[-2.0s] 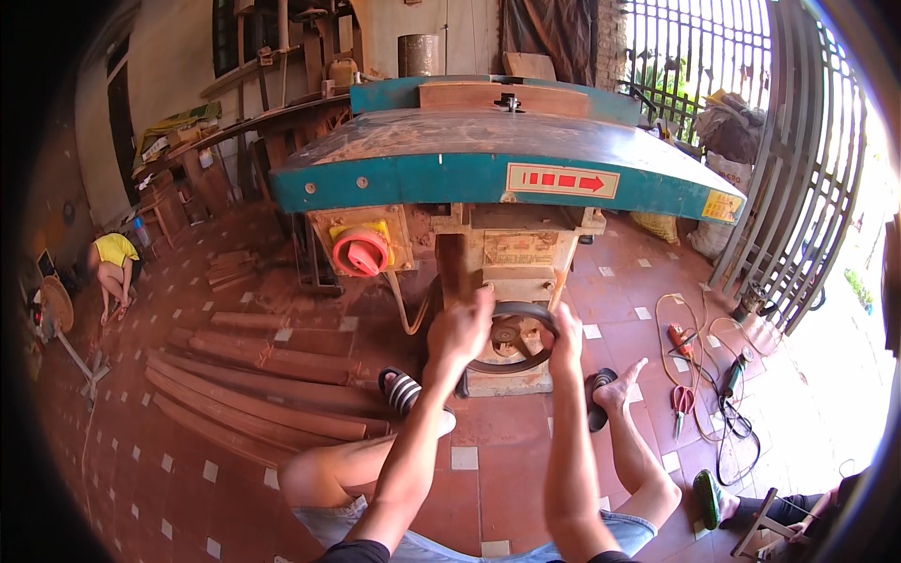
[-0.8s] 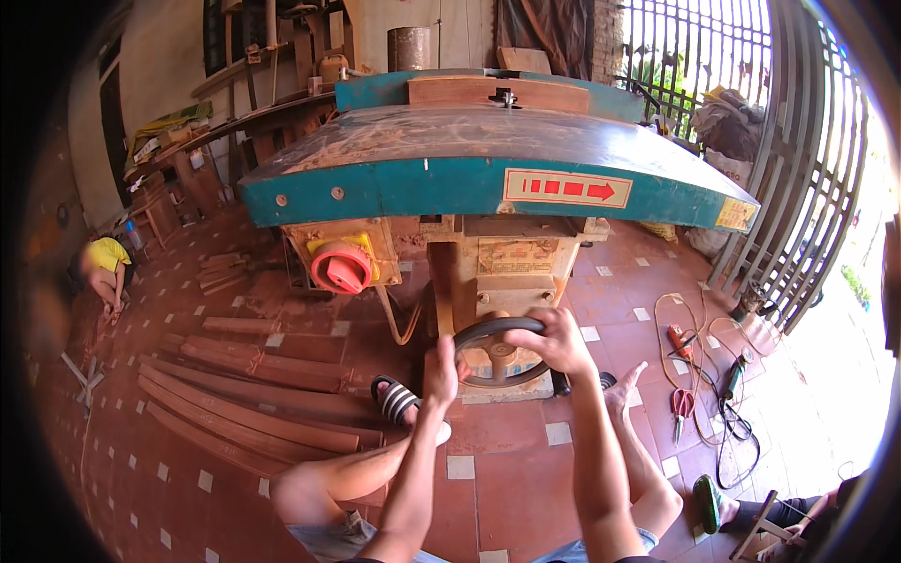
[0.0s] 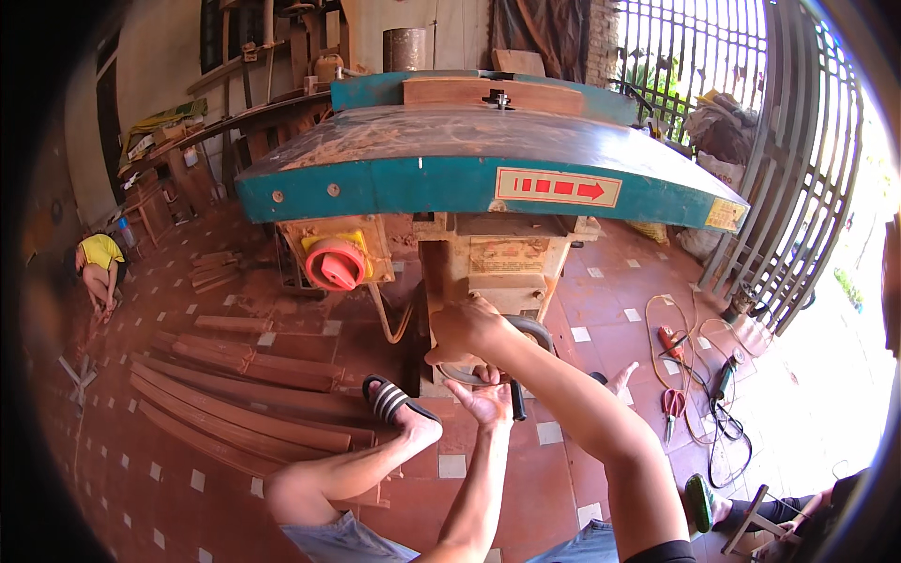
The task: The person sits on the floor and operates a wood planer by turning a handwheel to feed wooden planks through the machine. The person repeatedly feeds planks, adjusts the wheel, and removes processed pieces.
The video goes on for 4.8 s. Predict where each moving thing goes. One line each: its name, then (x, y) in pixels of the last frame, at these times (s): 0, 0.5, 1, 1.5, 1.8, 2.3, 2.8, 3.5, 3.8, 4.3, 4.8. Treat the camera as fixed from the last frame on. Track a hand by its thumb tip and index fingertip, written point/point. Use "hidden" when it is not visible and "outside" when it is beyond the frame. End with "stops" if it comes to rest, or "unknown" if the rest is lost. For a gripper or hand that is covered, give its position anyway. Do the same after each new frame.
left hand: (437, 383)/(482, 383) (538, 334)/(494, 331) (433, 382)/(482, 369) (537, 328)/(494, 337) (412, 360)/(444, 353) (411, 363)/(449, 369) (430, 369)/(465, 357) (466, 324)/(460, 332) (442, 380)/(481, 348) (521, 337)/(482, 320) (453, 373)/(490, 374)
right hand: (431, 363)/(456, 343) (548, 349)/(526, 368) (428, 353)/(446, 339) (559, 358)/(533, 363) (526, 315)/(513, 301) (460, 331)/(479, 334) (486, 319)/(488, 312) (554, 331)/(530, 351) (457, 343)/(465, 328) (550, 353)/(531, 366) (447, 332)/(467, 326)

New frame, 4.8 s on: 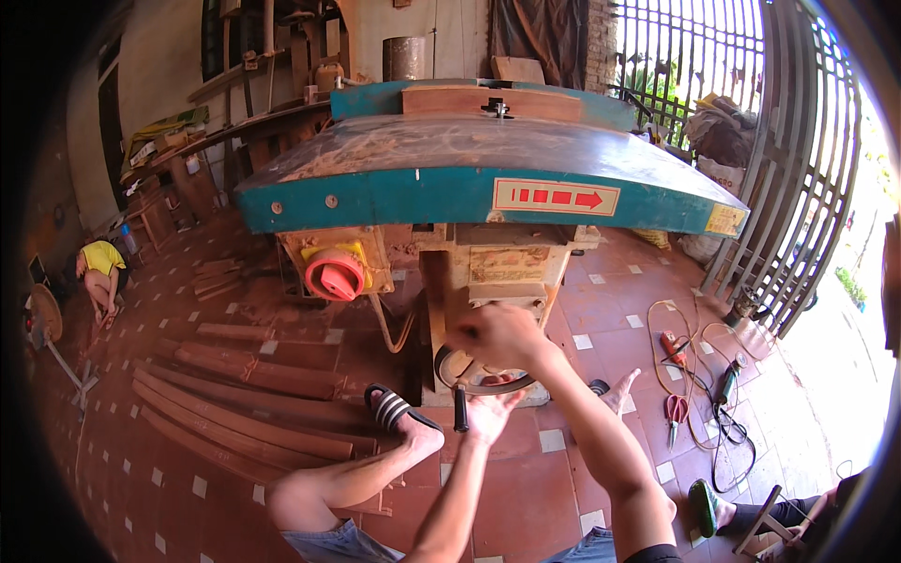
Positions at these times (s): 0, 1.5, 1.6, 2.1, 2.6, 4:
left hand: (458, 380)/(495, 381) (490, 326)/(473, 340) (502, 342)/(464, 336) (499, 375)/(510, 380) (502, 315)/(482, 351) (425, 354)/(448, 347)
right hand: (452, 340)/(472, 334) (565, 357)/(537, 376) (549, 356)/(528, 375) (427, 361)/(447, 349) (569, 358)/(544, 352) (551, 325)/(528, 329)

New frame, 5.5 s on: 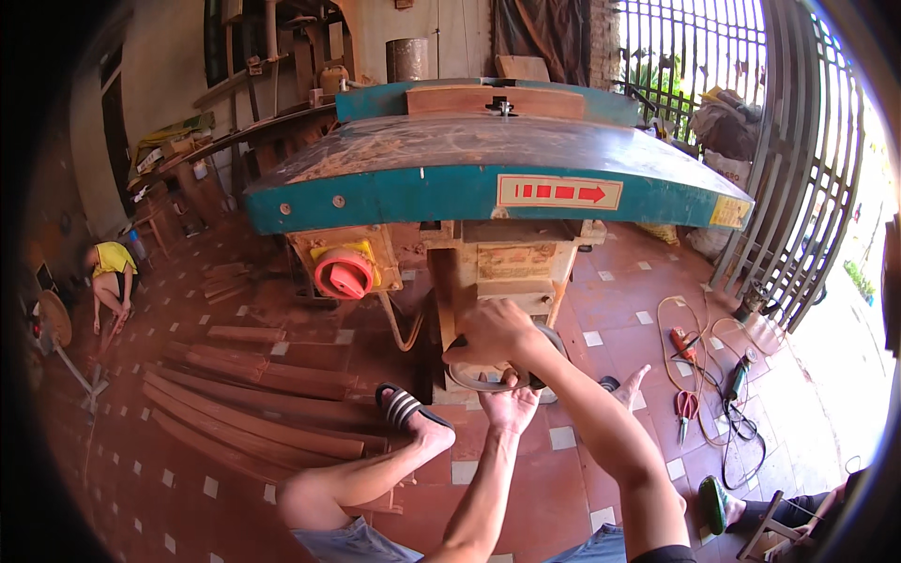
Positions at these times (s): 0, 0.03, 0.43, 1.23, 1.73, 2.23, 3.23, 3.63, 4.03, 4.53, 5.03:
left hand: (474, 369)/(505, 380) (465, 366)/(496, 378) (484, 319)/(487, 321) (442, 337)/(457, 368) (459, 367)/(493, 355) (443, 345)/(460, 370) (450, 359)/(475, 366) (431, 336)/(451, 342) (515, 357)/(532, 358) (517, 306)/(494, 335) (496, 366)/(529, 344)
right hand: (446, 356)/(470, 336) (453, 350)/(476, 334) (560, 353)/(535, 371) (547, 331)/(526, 341) (504, 318)/(500, 322) (497, 329)/(508, 339) (462, 339)/(476, 332) (556, 329)/(533, 335) (436, 378)/(455, 353) (567, 351)/(544, 359) (462, 320)/(476, 326)

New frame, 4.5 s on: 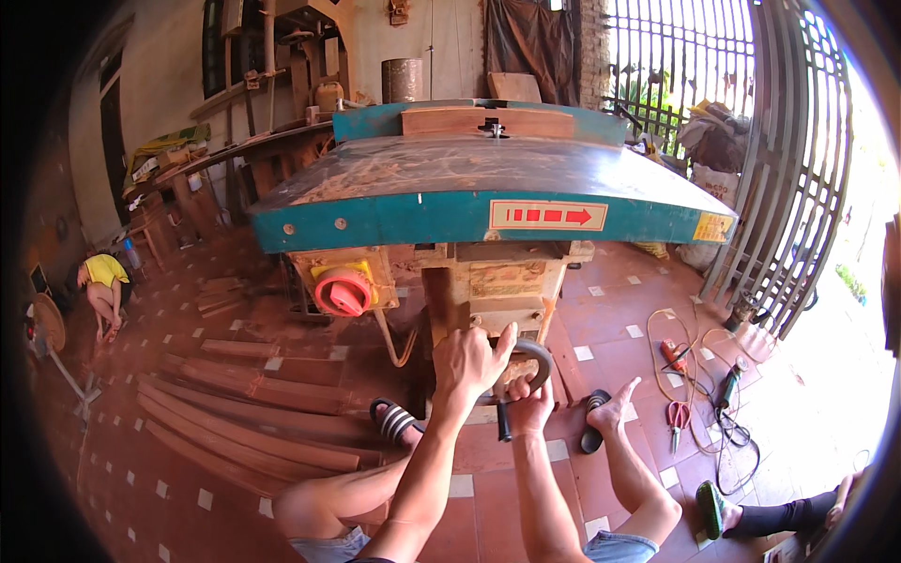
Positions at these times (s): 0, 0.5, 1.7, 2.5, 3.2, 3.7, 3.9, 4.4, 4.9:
left hand: (504, 327)/(482, 355) (486, 385)/(517, 364) (479, 349)/(473, 344) (438, 370)/(461, 393) (443, 390)/(475, 376) (432, 368)/(463, 371) (438, 344)/(455, 365) (455, 350)/(456, 379) (433, 353)/(456, 351)
right hand: (554, 369)/(532, 378) (452, 341)/(465, 347) (541, 371)/(524, 361) (462, 349)/(483, 353) (438, 367)/(448, 353) (462, 340)/(480, 338) (538, 335)/(534, 341) (557, 364)/(535, 377) (572, 375)/(557, 377)

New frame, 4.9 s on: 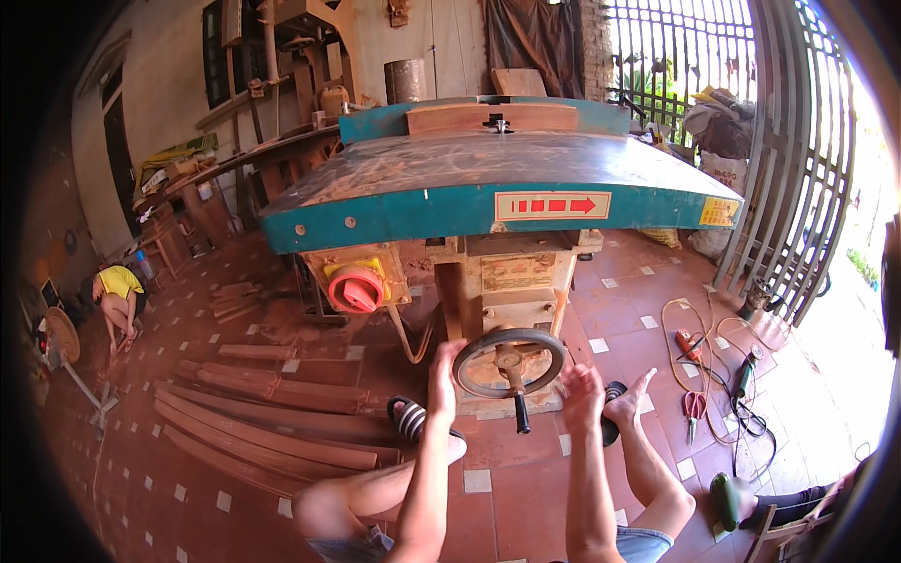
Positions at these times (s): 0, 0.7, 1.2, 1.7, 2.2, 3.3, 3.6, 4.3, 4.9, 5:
left hand: (449, 348)/(472, 345) (453, 349)/(479, 368) (453, 369)/(485, 372) (455, 363)/(481, 364) (447, 350)/(473, 359) (426, 362)/(456, 362) (487, 377)/(515, 377) (452, 376)/(490, 373) (472, 335)/(486, 367) (535, 317)/(516, 351)
right hand: (587, 366)/(572, 369) (516, 330)/(512, 332) (491, 331)/(495, 324) (477, 340)/(492, 339) (547, 340)/(535, 340) (526, 320)/(518, 323) (444, 371)/(465, 348) (553, 325)/(543, 329) (543, 335)/(531, 347) (569, 351)/(546, 356)

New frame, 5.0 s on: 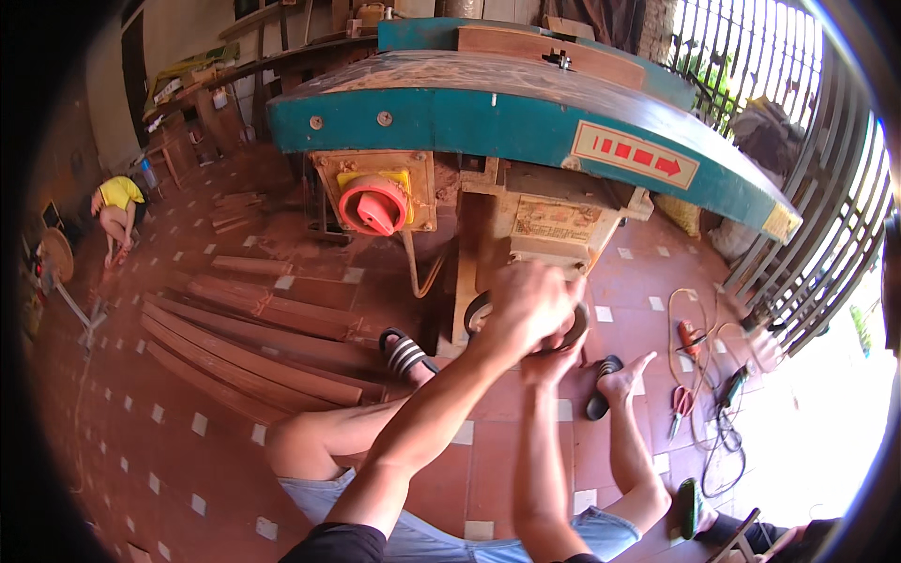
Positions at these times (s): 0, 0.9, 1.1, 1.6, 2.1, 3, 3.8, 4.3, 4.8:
left hand: (572, 274)/(542, 307) (470, 296)/(483, 329) (579, 280)/(544, 303) (478, 339)/(507, 334) (469, 295)/(485, 324) (518, 342)/(556, 332) (577, 288)/(557, 298) (537, 339)/(557, 337) (527, 282)/(521, 311)
right hand: (595, 319)/(571, 319) (531, 288)/(539, 305) (602, 322)/(571, 345) (526, 273)/(528, 277) (515, 302)/(530, 298) (457, 311)/(470, 291) (584, 323)/(565, 324) (445, 299)/(467, 287) (591, 321)/(563, 317)

